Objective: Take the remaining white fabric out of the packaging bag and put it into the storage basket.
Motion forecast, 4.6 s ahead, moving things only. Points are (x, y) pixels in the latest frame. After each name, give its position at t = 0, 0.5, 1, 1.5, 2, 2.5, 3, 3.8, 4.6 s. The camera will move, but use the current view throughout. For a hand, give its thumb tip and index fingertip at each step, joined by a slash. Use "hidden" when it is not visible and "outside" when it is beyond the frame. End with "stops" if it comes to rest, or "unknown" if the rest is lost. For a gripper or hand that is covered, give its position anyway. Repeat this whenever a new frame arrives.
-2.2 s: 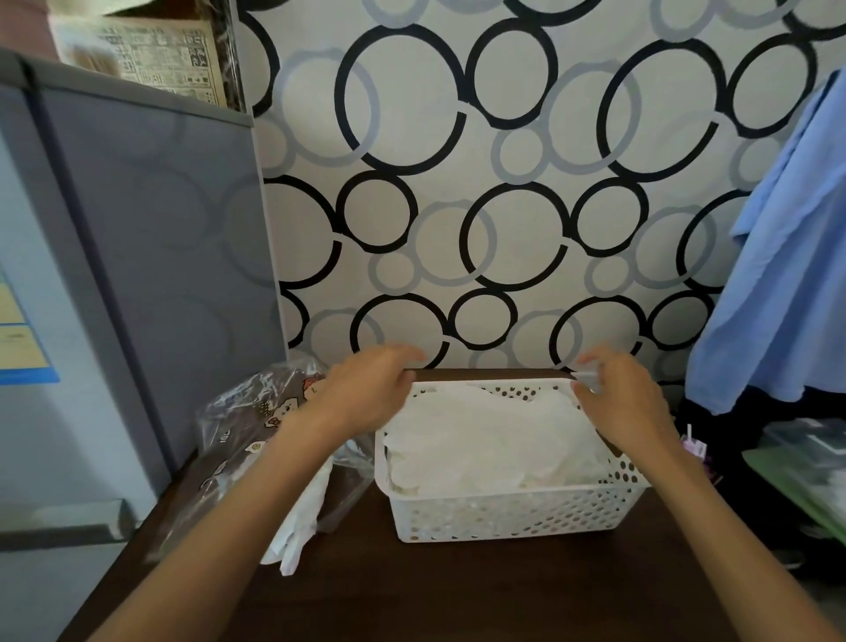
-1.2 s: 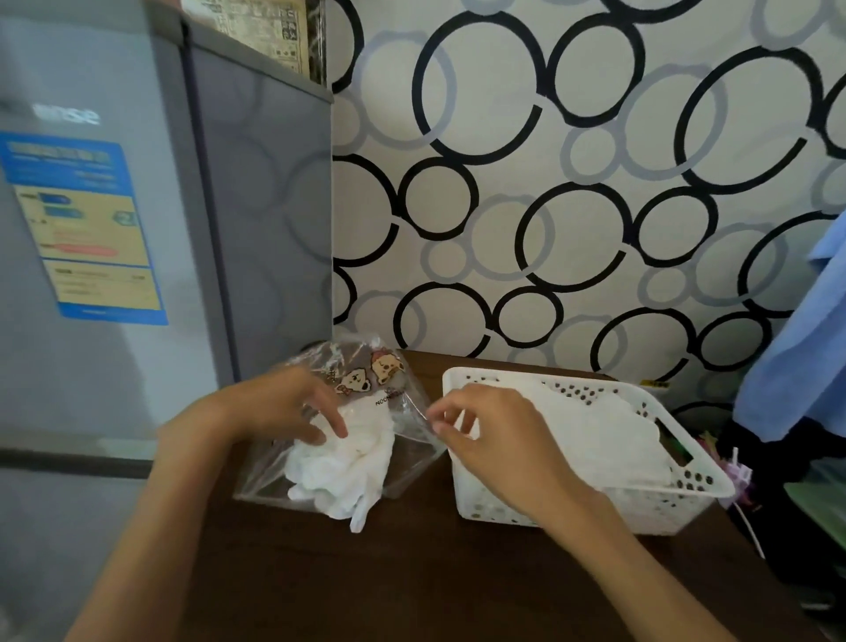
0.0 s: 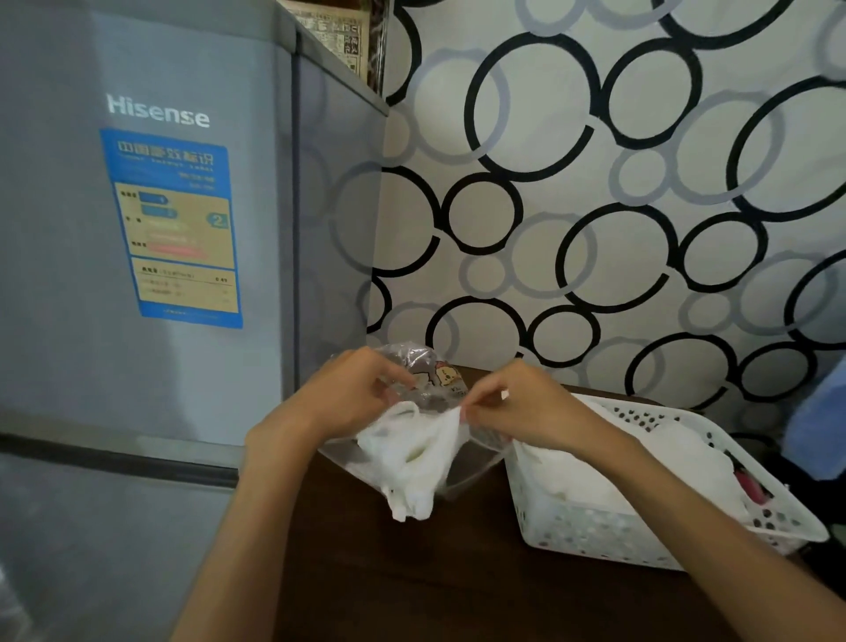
clear plastic bag with cartoon print: (420, 390) (402, 390) (379, 426) (415, 396) stops
white fabric sheet: (420, 443) (448, 397) (425, 419) (420, 400) (536, 398) (663, 384) (632, 423) (634, 450) (623, 453)
left hand: (390, 395)/(426, 385) (403, 405)/(433, 393) (392, 351)/(409, 358) (441, 347)/(428, 353) (483, 348)/(468, 362) (555, 323)/(580, 335) (566, 343)/(556, 364) (568, 451)/(579, 399) (545, 408)/(527, 377)
right hand: (464, 403)/(452, 402) (471, 343)/(467, 350) (456, 354)/(452, 357) (408, 421)/(440, 374) (587, 387)/(564, 386) (728, 311)/(707, 326) (685, 378)/(670, 384) (690, 402)/(693, 395) (643, 434)/(635, 407)

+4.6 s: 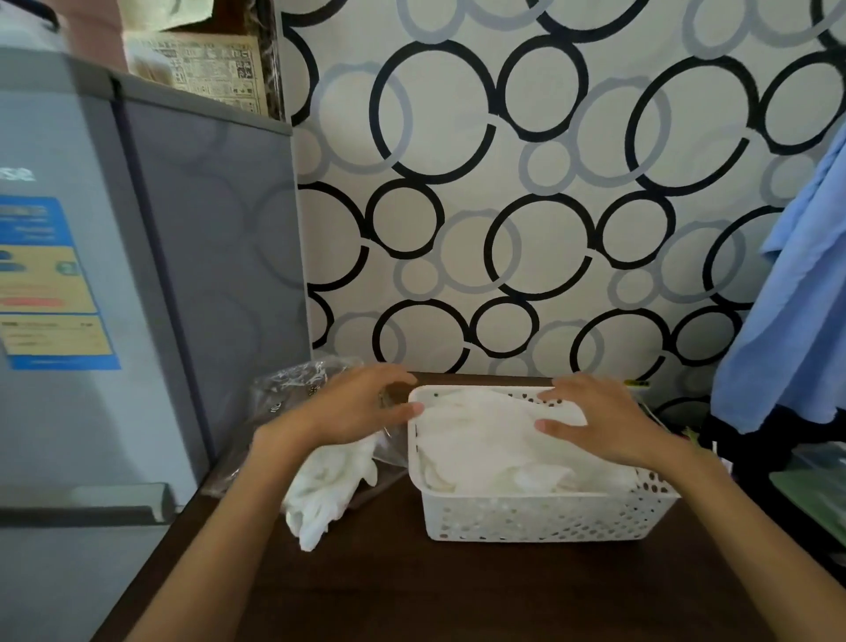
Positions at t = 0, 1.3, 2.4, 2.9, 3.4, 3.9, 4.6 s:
clear plastic bag with cartoon print: (297, 404) (292, 388) (306, 434) stops
white fabric sheet: hidden (295, 447) (283, 446) (288, 405) (269, 403) (319, 372) (485, 398)
left hand: (428, 407)/(422, 378) (264, 399)/(300, 394) (308, 391)/(293, 410) (294, 365)/(294, 373) (269, 327)/(278, 326) (273, 338)/(278, 344) (480, 320)/(511, 349)
right hand: (530, 419)/(532, 392) (323, 449)/(331, 443) (320, 470)/(330, 420) (321, 397)/(323, 395) (304, 422)/(307, 419) (377, 340)/(374, 333) (482, 297)/(461, 300)

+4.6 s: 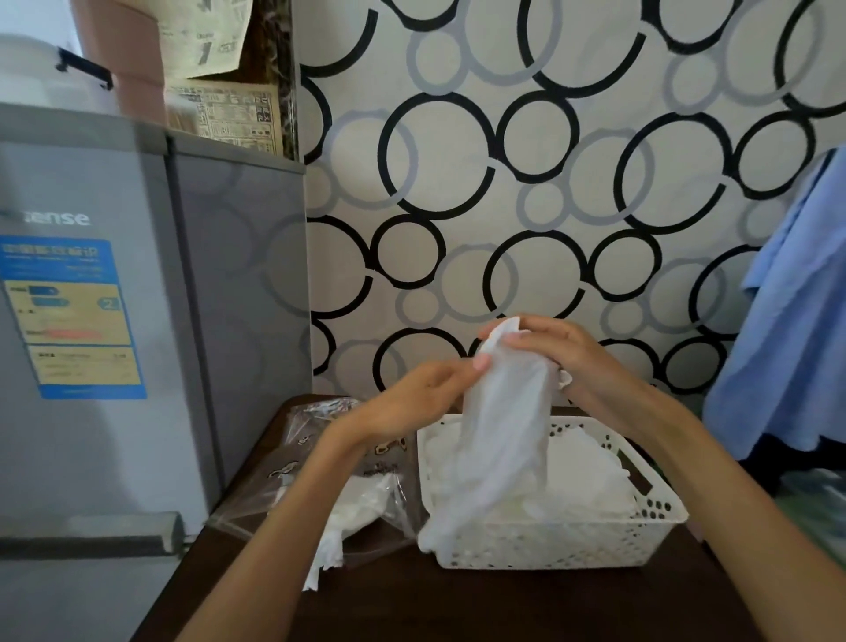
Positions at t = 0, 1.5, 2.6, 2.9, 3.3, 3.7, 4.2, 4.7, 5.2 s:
clear plastic bag with cartoon print: (304, 463) (304, 463) (304, 463) (316, 444) (305, 439) (308, 426) (309, 441) (299, 423) (316, 428)
white fabric sheet: (500, 430) (516, 462) (527, 470) stops
left hand: (492, 358)/(520, 383) (472, 394)/(467, 383) (317, 482)/(325, 455) (298, 463)/(300, 466) (306, 457)/(317, 459) (314, 453)/(331, 446) (284, 460)/(319, 444) (278, 448)/(316, 448) (312, 481)/(333, 440)
right hand: (494, 337)/(474, 339) (572, 402)/(591, 401) (386, 472)/(377, 459) (321, 553)/(306, 521) (339, 509)/(343, 501) (348, 440)/(342, 443) (364, 468)/(352, 460) (357, 476)/(347, 469) (343, 456)/(333, 450)

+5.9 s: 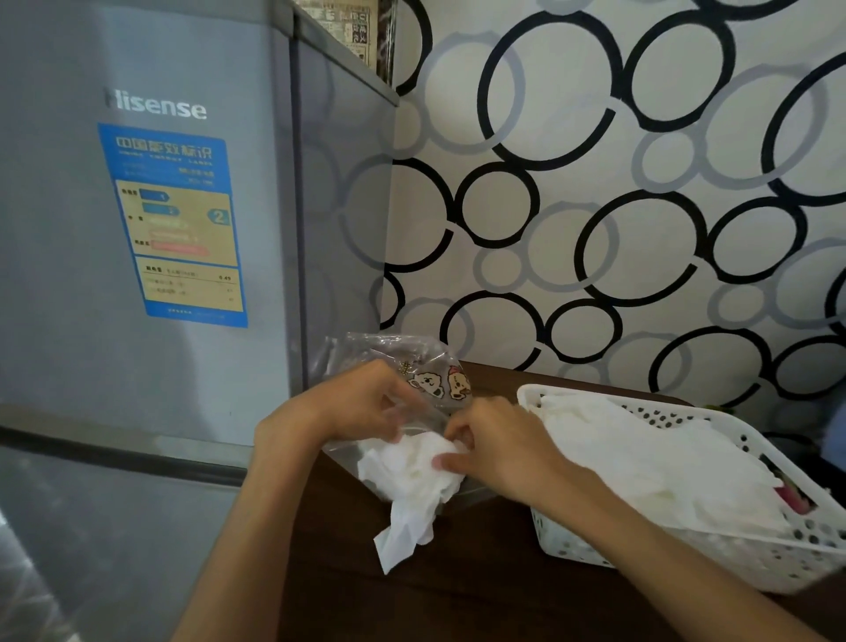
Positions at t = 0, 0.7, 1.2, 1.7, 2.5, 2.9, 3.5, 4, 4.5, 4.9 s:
clear plastic bag with cartoon print: (412, 390) (397, 376) (608, 444) stops
white fabric sheet: hidden (452, 429) (427, 436) (409, 434) (398, 361) (467, 332) (645, 377) (835, 391) outside outside
left hand: (404, 436)/(446, 410) (451, 465)/(449, 436) (428, 415)/(427, 404) (405, 374)/(400, 398) (363, 270)/(377, 283) (412, 248)/(424, 269) (539, 372)/(536, 310) (589, 320)/(588, 336) (647, 327)/(637, 359) (582, 301)/(602, 310)
right hand: (427, 453)/(435, 433) (458, 360)/(450, 366) (435, 437)/(452, 419) (451, 418)/(409, 408) (467, 425)/(441, 417) (372, 396)/(417, 382) (532, 346)/(521, 344) (712, 337)/(698, 355) (795, 282)/(782, 306) (766, 290)/(740, 311)

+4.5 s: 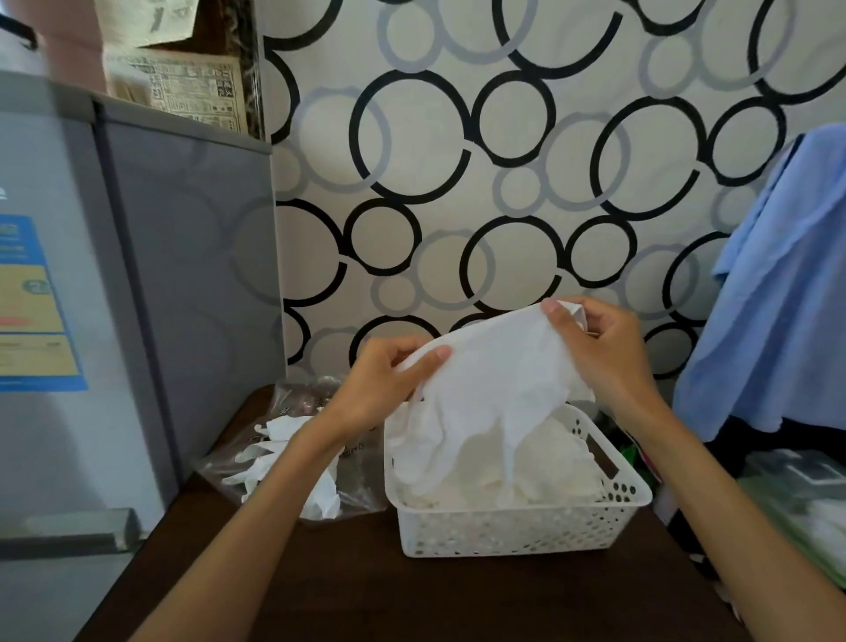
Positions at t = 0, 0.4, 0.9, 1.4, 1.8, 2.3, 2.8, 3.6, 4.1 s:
clear plastic bag with cartoon print: (297, 443) (297, 443) (297, 443) (297, 443) (297, 443) (297, 443) (207, 461) (256, 448) (286, 445)
white fabric sheet: (489, 384) (463, 375) (490, 443) (487, 448) (487, 451) (493, 460) stops
white fabric sheet: hidden hidden hidden hidden hidden (289, 458) (304, 473) (328, 400) (343, 384)
white fabric sheet: hidden hidden hidden hidden hidden hidden (285, 512) (275, 491) (278, 493)
left hand: (447, 345)/(444, 373) (397, 329)/(410, 335) (462, 407)/(457, 397) (483, 476)/(464, 402) (483, 474)/(459, 403) (263, 459)/(273, 425) (244, 478)/(253, 470) (281, 445)/(279, 454) (340, 343)/(342, 348)
right hand: (546, 298)/(542, 317) (533, 305)/(520, 323) (550, 391)/(552, 401) (507, 463)/(516, 407) (509, 450)/(518, 411) (302, 433)/(325, 451) (304, 447)/(310, 433) (344, 333)/(338, 348) (360, 360)/(402, 346)

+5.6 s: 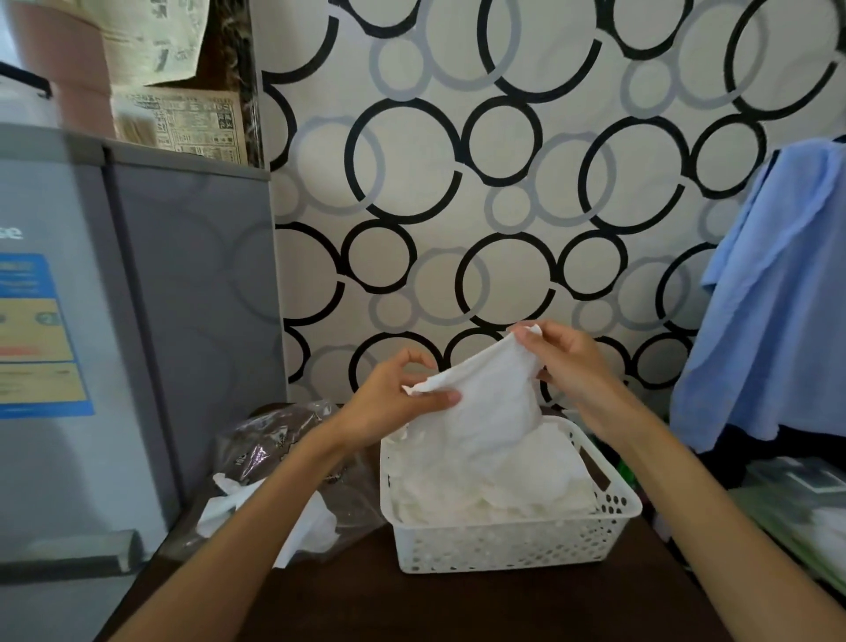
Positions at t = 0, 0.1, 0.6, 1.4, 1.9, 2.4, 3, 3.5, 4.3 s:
white fabric sheet: (482, 404) (483, 401) (433, 382) (497, 460) (487, 465) (451, 480) stops
white fabric sheet: (284, 519) (284, 519) (284, 519) (284, 519) (284, 519) (284, 519) (254, 452) (319, 467) (426, 458)
left hand: (462, 394)/(441, 379) (459, 384)/(455, 379) (372, 305)/(375, 335) (483, 458)/(487, 425) (469, 512)/(452, 428) (310, 452)/(336, 432) (245, 416)/(254, 447) (304, 438)/(310, 466) (404, 402)/(402, 421)
right hand: (517, 330)/(505, 335) (516, 318)/(509, 328) (487, 328)/(482, 348) (553, 445)/(547, 417) (510, 489)/(525, 433) (449, 436)/(442, 418) (308, 417)/(304, 422) (378, 421)/(373, 426) (482, 382)/(481, 402)

